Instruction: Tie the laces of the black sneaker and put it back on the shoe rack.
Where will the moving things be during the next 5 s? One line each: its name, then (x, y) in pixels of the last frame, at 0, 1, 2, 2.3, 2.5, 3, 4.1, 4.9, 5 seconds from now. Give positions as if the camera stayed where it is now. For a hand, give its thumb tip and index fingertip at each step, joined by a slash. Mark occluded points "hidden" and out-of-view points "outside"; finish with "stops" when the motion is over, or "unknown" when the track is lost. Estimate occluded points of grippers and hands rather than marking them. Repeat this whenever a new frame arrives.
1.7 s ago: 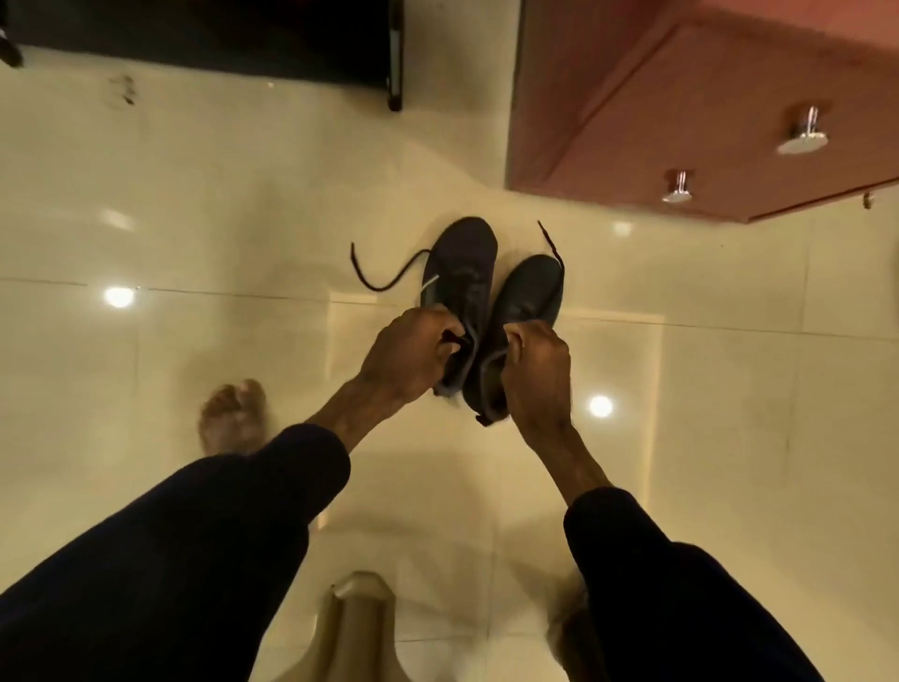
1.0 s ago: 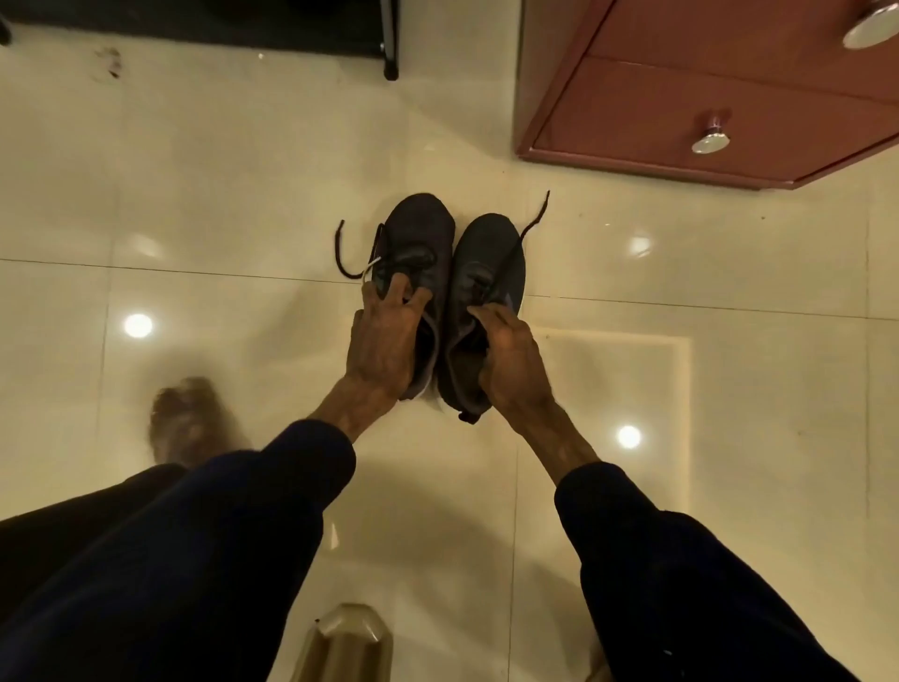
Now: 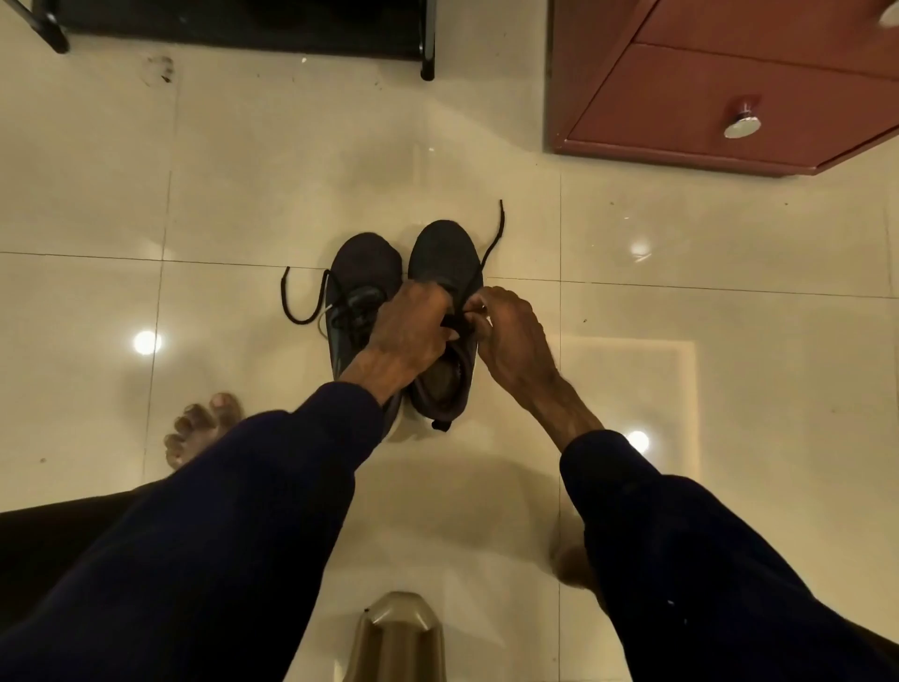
left hand: (460, 330)/(449, 317) (338, 312)/(332, 317) (404, 259)/(423, 274) (416, 275)/(429, 271) (435, 292)/(437, 279) (438, 298)/(436, 285) (438, 290)/(427, 312) (426, 298)/(425, 303) (407, 302)/(409, 298)
right hand: (473, 314)/(468, 316) (467, 327)/(449, 305) (486, 255)/(469, 270) (469, 275)/(447, 268) (458, 287)/(459, 272) (455, 301)/(461, 271) (447, 291)/(446, 319) (456, 313)/(455, 308) (477, 317)/(477, 314)

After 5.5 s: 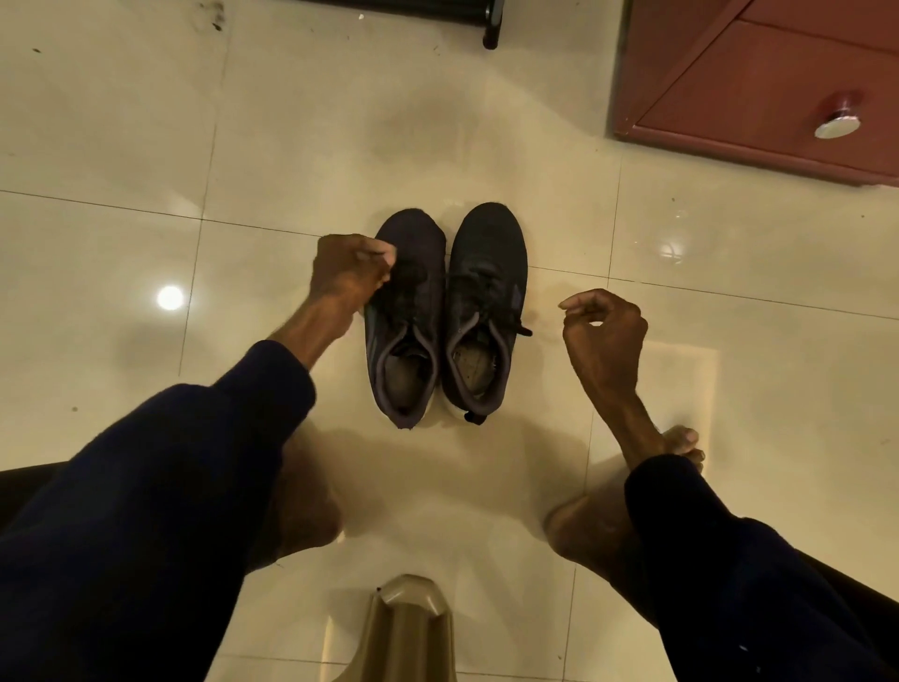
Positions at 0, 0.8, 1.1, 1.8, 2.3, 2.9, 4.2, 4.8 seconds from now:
black sneaker: (405, 316) (373, 313) (375, 312) (369, 312) (363, 312) (377, 317) (392, 319) (394, 318)
left hand: (386, 266)/(390, 258) (374, 293)/(383, 274) (381, 286)/(378, 281) (368, 277)/(375, 276) (342, 233)/(349, 268) (376, 267)/(394, 250) (388, 261)/(387, 263) (378, 259)/(372, 271)
right hand: (571, 318)/(557, 305) (428, 286)/(424, 286) (423, 288)/(423, 287) (437, 219)/(436, 228) (468, 223)/(476, 241) (420, 250)/(402, 244) (407, 271)/(410, 252) (400, 270)/(400, 268)

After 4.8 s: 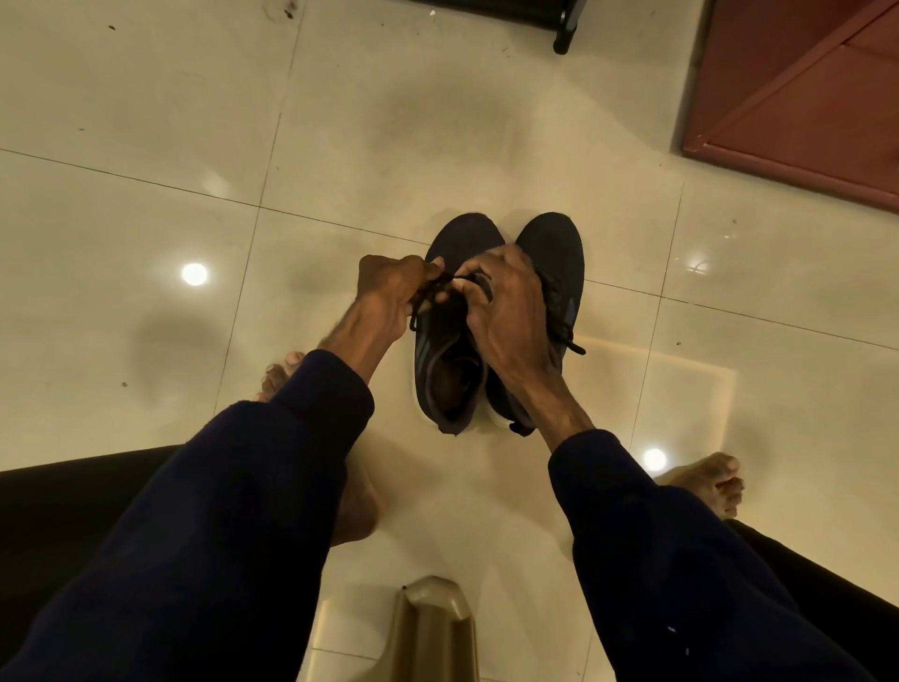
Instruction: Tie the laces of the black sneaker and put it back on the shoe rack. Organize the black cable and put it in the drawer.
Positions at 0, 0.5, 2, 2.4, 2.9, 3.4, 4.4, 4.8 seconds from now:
black sneaker: (452, 323) (456, 323) outside outside hidden hidden outside outside
black sneaker: (545, 318) (545, 318) outside outside outside outside outside outside
left hand: (437, 263)/(432, 274) (403, 289)/(389, 285) outside outside outside outside outside outside
right hand: (463, 276)/(463, 274) (532, 310)/(542, 297) (232, 142)/(200, 80) outside outside outside outside outside

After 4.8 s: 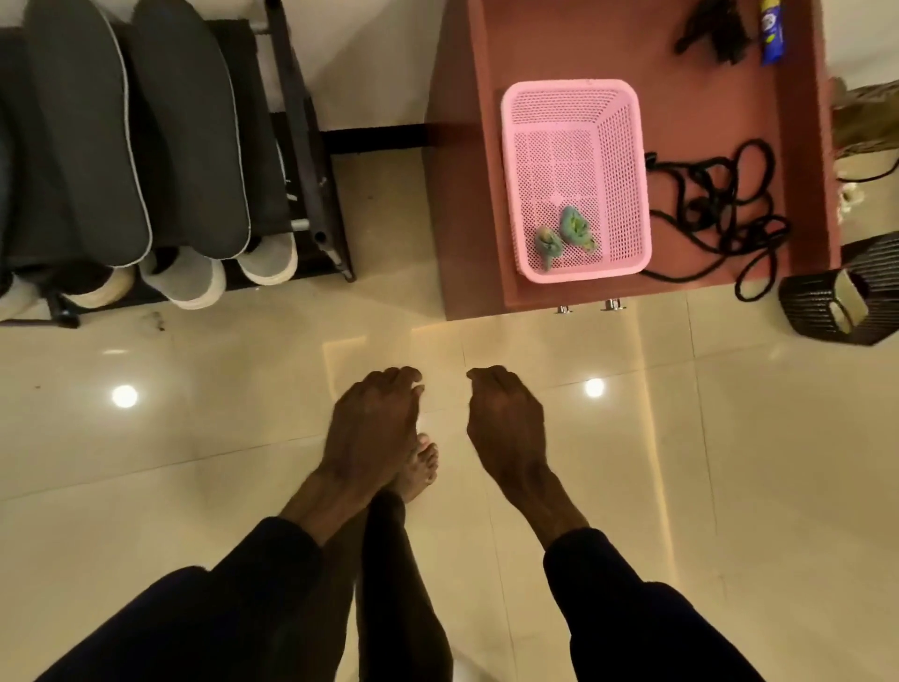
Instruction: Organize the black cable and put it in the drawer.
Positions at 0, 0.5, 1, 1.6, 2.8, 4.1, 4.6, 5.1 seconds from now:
left hand: (420, 397)/(417, 381) (493, 381)/(496, 373) (642, 387)/(627, 378) (729, 262)/(716, 250) (708, 179)/(720, 130) unknown
right hand: (493, 411)/(478, 381) (565, 409)/(556, 378) (688, 393)/(684, 363) (763, 257)/(752, 238) (734, 159)/(709, 162) unknown

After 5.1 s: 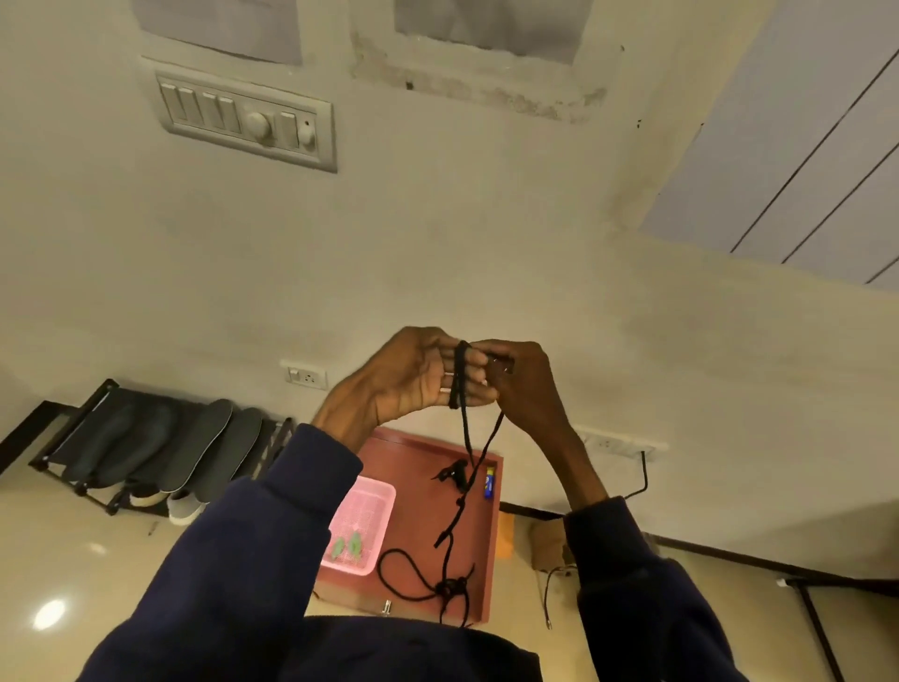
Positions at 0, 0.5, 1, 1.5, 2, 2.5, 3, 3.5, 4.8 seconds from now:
black cable: (464, 394) (429, 442) (398, 477) (407, 503) (407, 478) (412, 492) (402, 491) (409, 462) (398, 495)
left hand: (462, 351)/(486, 372) (429, 412)/(452, 413) (395, 454)/(412, 451) (410, 487)/(426, 500) (408, 459)/(422, 465) (413, 476)/(428, 479) (410, 478)/(420, 491) (409, 444)/(422, 445) (404, 478)/(415, 500)
right hand: (481, 357)/(463, 354) (422, 486)/(415, 502) (409, 524)/(405, 528) (426, 482)/(419, 481) (407, 521)/(401, 534) (418, 485)/(410, 494) (417, 479)/(418, 482) (402, 511)/(393, 513) (420, 469)/(415, 469)

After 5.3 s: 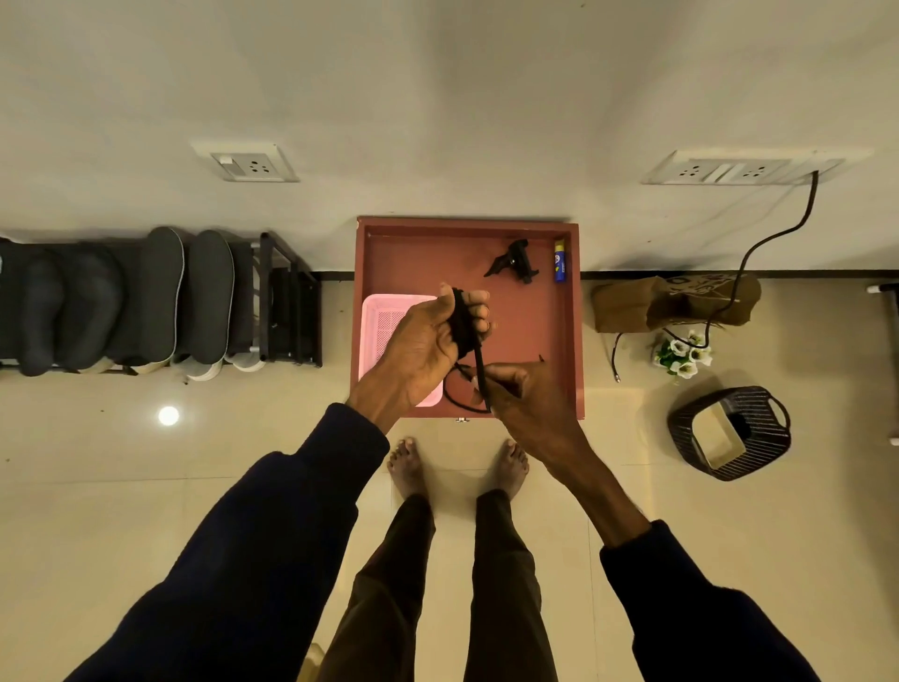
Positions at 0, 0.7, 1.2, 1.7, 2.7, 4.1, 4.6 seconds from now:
black cable: (465, 326) (464, 289) (487, 362) (496, 411) (495, 464) (504, 454) hidden
left hand: (455, 289)/(486, 304) (448, 254)/(480, 250) (493, 312)/(512, 353) (506, 387)/(512, 388) (509, 458)/(516, 445) (470, 421)/(465, 423) unknown
right hand: (480, 377)/(463, 377) (473, 394)/(472, 397) (509, 343)/(504, 334) (509, 385)/(508, 376) (504, 436)/(495, 429) (518, 444)/(518, 440) unknown

